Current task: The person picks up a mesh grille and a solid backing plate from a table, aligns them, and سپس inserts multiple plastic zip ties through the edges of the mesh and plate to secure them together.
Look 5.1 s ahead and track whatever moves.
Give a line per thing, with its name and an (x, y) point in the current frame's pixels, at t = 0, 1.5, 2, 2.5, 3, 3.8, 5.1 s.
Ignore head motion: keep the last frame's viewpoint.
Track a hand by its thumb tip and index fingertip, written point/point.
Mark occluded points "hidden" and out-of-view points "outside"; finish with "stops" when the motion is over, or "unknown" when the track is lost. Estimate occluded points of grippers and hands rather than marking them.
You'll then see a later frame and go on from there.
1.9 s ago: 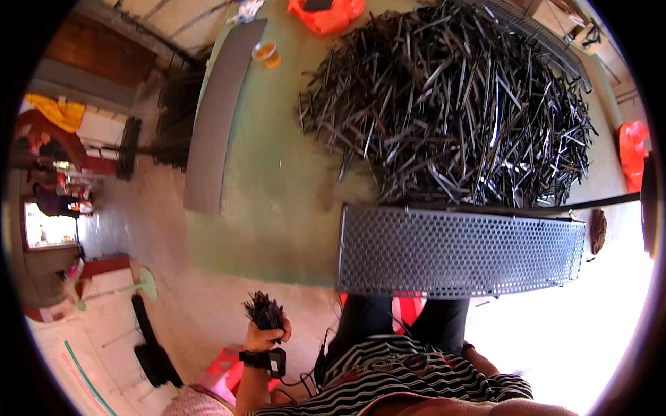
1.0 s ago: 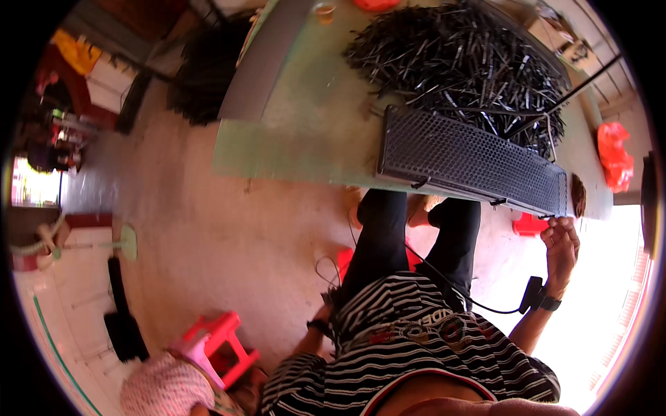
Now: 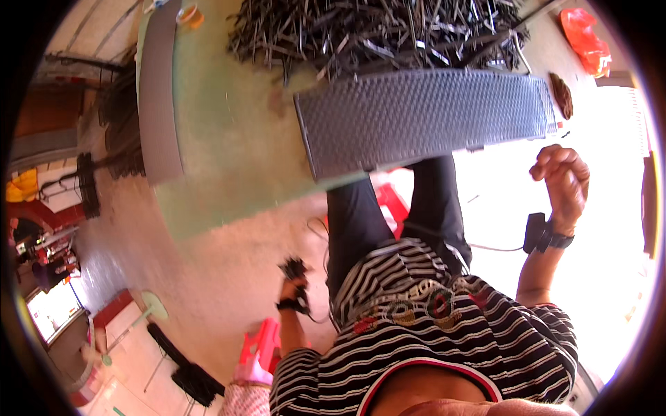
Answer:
bundle of black plastic ties: (295, 270) (318, 317) (410, 279) (296, 268) (298, 256) (261, 274) (317, 313)
left hand: (305, 281)/(307, 272) (338, 332)/(335, 315) (411, 306)/(420, 278) (315, 283)/(312, 258) (313, 271)/(314, 255) (277, 284)/(272, 268) (329, 312)/(330, 311)
right hand: (572, 178)/(553, 154) (523, 242)/(518, 224) (499, 269)/(495, 267) (479, 254)/(477, 244) (465, 232)/(457, 224) (429, 244)/(425, 241) (410, 220)/(405, 215)

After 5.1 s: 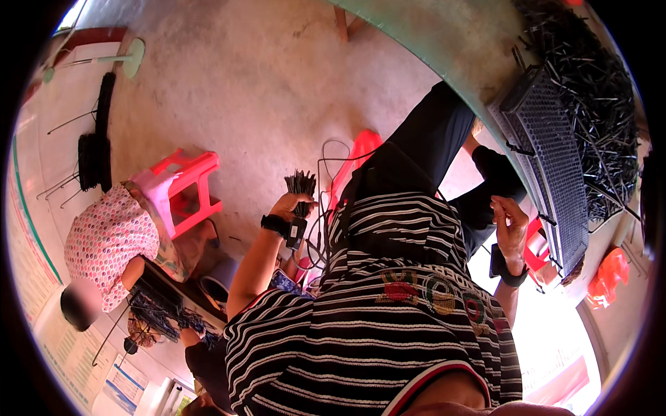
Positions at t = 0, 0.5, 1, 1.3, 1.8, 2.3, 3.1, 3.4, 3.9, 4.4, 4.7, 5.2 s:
bundle of black plastic ties: (301, 188) (292, 174) (370, 207) (336, 126) (380, 54) (543, 43) (503, 121) (504, 116) (484, 79) (516, 104) (511, 98) (500, 71)
single black plastic tie: hidden hidden hidden hidden hidden hidden hidden hidden hidden (530, 129) (554, 133) (583, 105)
left hand: (313, 198)/(312, 199) (302, 196)/(307, 178) (339, 252)/(384, 224) (340, 156)/(356, 135) (395, 85)/(399, 55) (542, 117)/(552, 57) (503, 164)/(512, 131) (510, 142)/(511, 124) (490, 106)/(491, 97) (523, 134)/(523, 122) (521, 126)/(519, 116) (510, 94)/(507, 87)
right hand: (496, 205)/(494, 199) (478, 188)/(475, 181) (393, 215)/(375, 201) (504, 248)/(502, 247) (481, 264)/(482, 249) (524, 243)/(527, 231) (528, 233)/(530, 224) (566, 237)/(569, 229) (554, 184)/(554, 176) (544, 129)/(536, 125) (569, 130)/(563, 128) (590, 111)/(597, 110)

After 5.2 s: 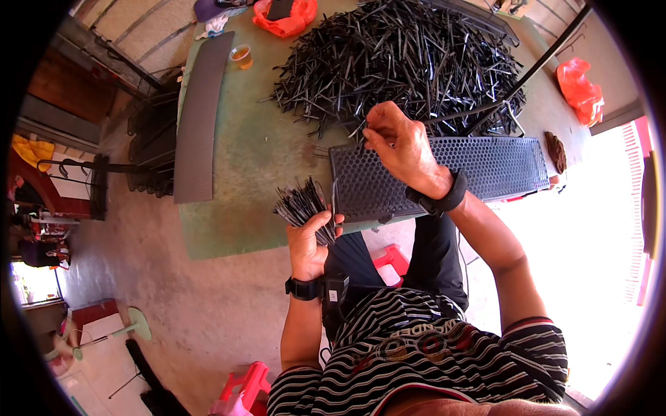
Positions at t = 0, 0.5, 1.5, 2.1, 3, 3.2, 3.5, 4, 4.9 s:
bundle of black plastic ties: (307, 208) (307, 209) (312, 211) (304, 207) (301, 214) (280, 232) (266, 249) (269, 247) (291, 218)
single black plastic tie: (363, 140) (343, 145) hidden hidden hidden hidden hidden hidden hidden
single black plastic tie: hidden hidden (338, 209) (349, 136) (338, 151) hidden hidden hidden hidden
left hand: (327, 212)/(324, 207) (328, 211)/(325, 210) (333, 213)/(332, 206) (328, 211)/(322, 202) (320, 215)/(316, 211) (300, 232)/(294, 227) (283, 250)/(277, 242) (287, 251)/(282, 244) (311, 223)/(305, 215)
right hand: (373, 132)/(375, 119) (352, 137)/(355, 125) (337, 190)/(340, 191) (355, 136)/(360, 131) (345, 153)/(348, 144) (334, 178)/(330, 170) (332, 236)/(333, 231) (336, 233)/(340, 229) (364, 135)/(364, 128)

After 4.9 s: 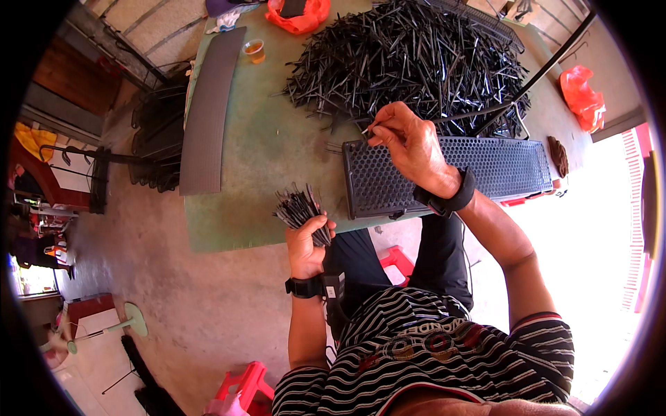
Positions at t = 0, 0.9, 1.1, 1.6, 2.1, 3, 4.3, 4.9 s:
bundle of black plastic ties: (302, 211) (308, 207) (307, 203) (317, 154) (313, 179) (314, 192) (317, 209) (344, 218)
left hand: (323, 217)/(316, 209) (327, 213)/(322, 205) (327, 208)/(322, 201) (330, 161)/(332, 161) (330, 195)/(332, 189) (331, 207)/(330, 210) (340, 219)/(339, 212) (367, 223)/(364, 215)
right hand: (382, 128)/(382, 122) (373, 137)/(375, 132) (371, 148)/(375, 141) (513, 166)/(515, 155) (542, 168)/(542, 173) (543, 182)/(541, 192) (371, 144)/(367, 142) (372, 202)/(370, 200)

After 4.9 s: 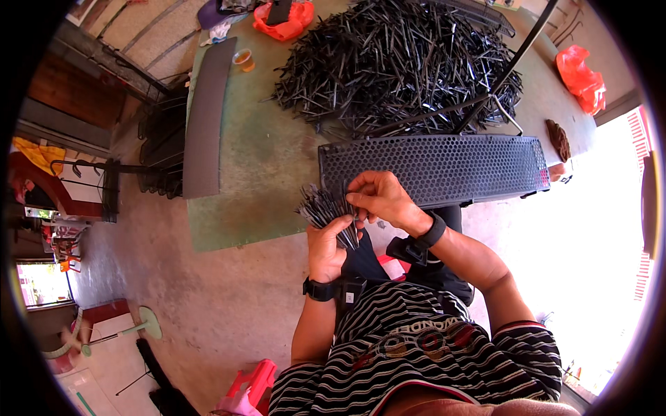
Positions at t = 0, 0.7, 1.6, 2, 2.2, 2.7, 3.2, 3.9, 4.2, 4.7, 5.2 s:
bundle of black plastic ties: (328, 212) (304, 206) (307, 206) (306, 206) (305, 205) (312, 200) (306, 203) (302, 203) (299, 204) (300, 205) (305, 203)
single black plastic tie: (348, 209) (348, 133) (356, 126) (359, 125) (355, 128) hidden hidden hidden hidden hidden hidden
single black plastic tie: hidden hidden hidden hidden hidden (339, 187) (360, 126) hidden hidden hidden hidden
single black plastic tie: hidden hidden hidden hidden hidden hidden hidden (331, 180) (338, 145) (325, 139) hidden
left hand: (350, 216)/(348, 209) (327, 208)/(320, 202) (329, 212)/(326, 202) (327, 210)/(323, 200) (326, 210)/(322, 199) (336, 204)/(332, 201) (327, 208)/(324, 198) (327, 208)/(322, 199) (322, 210)/(319, 201) (323, 210)/(319, 204) (330, 207)/(327, 201)
right hand: (353, 196)/(353, 194) (357, 132)/(356, 123) (363, 126)/(364, 115) (362, 128)/(364, 116) (357, 130)/(359, 123) (344, 161)/(345, 164) (368, 128)/(366, 117) (341, 155)/(342, 155) (345, 140)/(346, 131) (335, 151)/(330, 144) (326, 183)/(330, 185)

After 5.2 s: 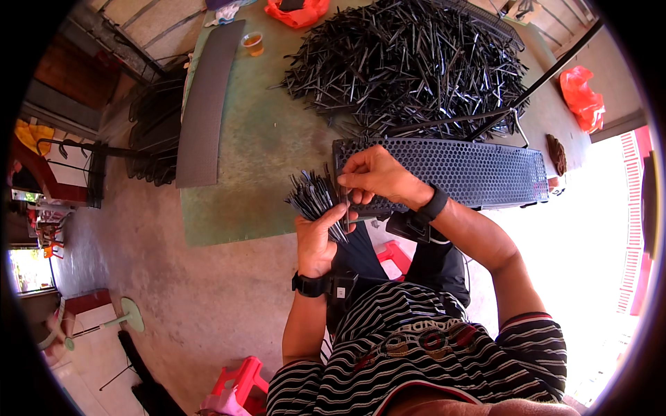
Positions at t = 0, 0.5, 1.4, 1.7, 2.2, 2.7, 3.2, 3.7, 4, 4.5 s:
single black plastic tie: (347, 208) (354, 133) hidden hidden hidden hidden hidden hidden hidden hidden
single black plastic tie: hidden hidden hidden (340, 205) (341, 203) (354, 136) (343, 130) hidden hidden hidden
single black plastic tie: hidden hidden hidden hidden hidden hidden hidden (338, 200) (349, 145) (339, 133)
right hand: (342, 180)/(345, 182) (363, 134)/(367, 125) (365, 130)/(366, 125) (367, 132)/(370, 125) (353, 176)/(359, 172) (363, 139)/(366, 126) (353, 142)/(355, 129) (344, 174)/(349, 172) (359, 139)/(359, 131) (350, 146)/(348, 139)

